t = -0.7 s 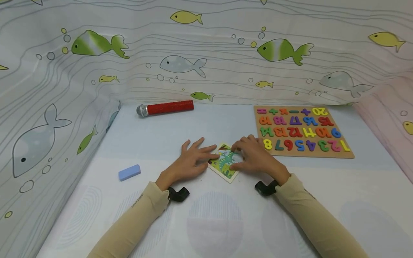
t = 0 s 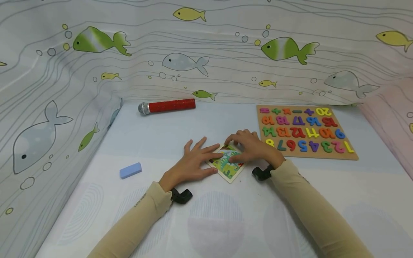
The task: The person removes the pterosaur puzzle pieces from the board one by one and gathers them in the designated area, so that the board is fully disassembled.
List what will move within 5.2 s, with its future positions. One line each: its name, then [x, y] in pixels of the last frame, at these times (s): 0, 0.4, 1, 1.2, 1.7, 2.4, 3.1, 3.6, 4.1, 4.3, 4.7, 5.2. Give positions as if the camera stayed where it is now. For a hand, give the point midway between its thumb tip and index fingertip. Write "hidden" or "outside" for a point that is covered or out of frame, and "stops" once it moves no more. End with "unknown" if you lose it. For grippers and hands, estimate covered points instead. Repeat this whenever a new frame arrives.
green and brown corner puzzle piece: [226, 148] [227, 148] [227, 148] [227, 148] [227, 148] [226, 148] [222, 149] [223, 148] [222, 146] [222, 140] [223, 125] [222, 123]
right hand: [224, 153] [224, 153] [225, 153] [225, 154] [225, 152] [225, 151] [221, 149] [220, 149] [219, 147] [219, 140] [221, 123] [221, 120]

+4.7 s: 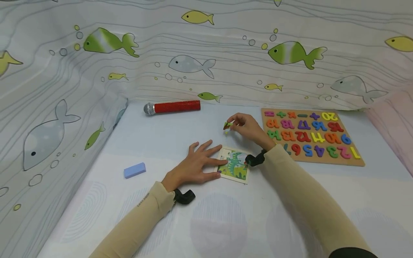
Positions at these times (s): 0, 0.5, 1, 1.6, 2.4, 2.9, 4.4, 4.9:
green and brown corner puzzle piece: [228, 127] [227, 125] [227, 124] [226, 118] stops
right hand: [226, 125] [226, 122] [223, 126] [223, 120] [228, 121] [230, 154] stops

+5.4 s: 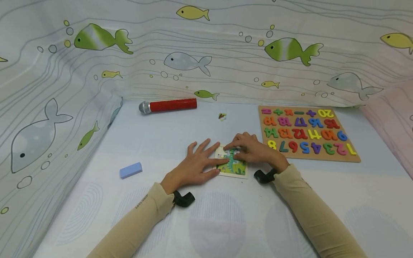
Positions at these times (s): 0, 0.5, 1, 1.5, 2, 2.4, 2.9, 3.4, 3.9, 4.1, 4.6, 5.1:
white and teal edge puzzle piece: [231, 152] [232, 151] [231, 150] [233, 146] [237, 134] [237, 124] [232, 119] stops
right hand: [225, 154] [226, 154] [227, 150] [227, 147] [232, 135] [234, 126] [230, 119] [223, 118] [228, 118] [228, 118] [228, 117] [234, 120]

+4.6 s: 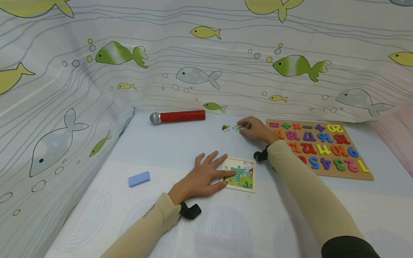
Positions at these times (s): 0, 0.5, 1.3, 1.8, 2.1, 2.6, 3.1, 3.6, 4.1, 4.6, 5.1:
right hand: [236, 128] [242, 131] [244, 163] [243, 168] [243, 168] [243, 168] [243, 169] [243, 169] [243, 165] stops

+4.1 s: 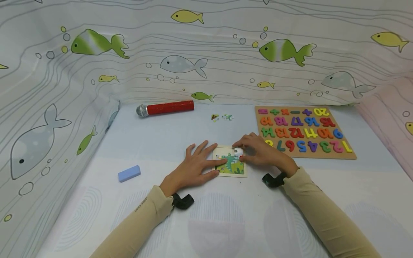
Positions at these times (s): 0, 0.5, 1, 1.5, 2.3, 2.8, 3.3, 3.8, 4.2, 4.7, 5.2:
pale blue corner puzzle piece with red spot: [238, 152] [238, 153] [239, 152] [239, 149] [243, 126] [241, 121] stops
right hand: [233, 154] [233, 154] [233, 154] [234, 150] [239, 126] [237, 122] [238, 120] [237, 120] [237, 119] [238, 121] [225, 146]

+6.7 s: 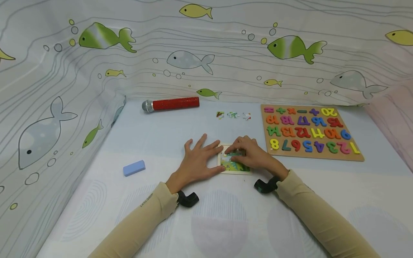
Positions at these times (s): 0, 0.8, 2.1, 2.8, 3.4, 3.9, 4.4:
pale blue and green edge puzzle piece: [226, 157] [226, 155] [221, 129] stops
right hand: [224, 158] [225, 156] [220, 127] [218, 129] [217, 127] [218, 125] [230, 152]

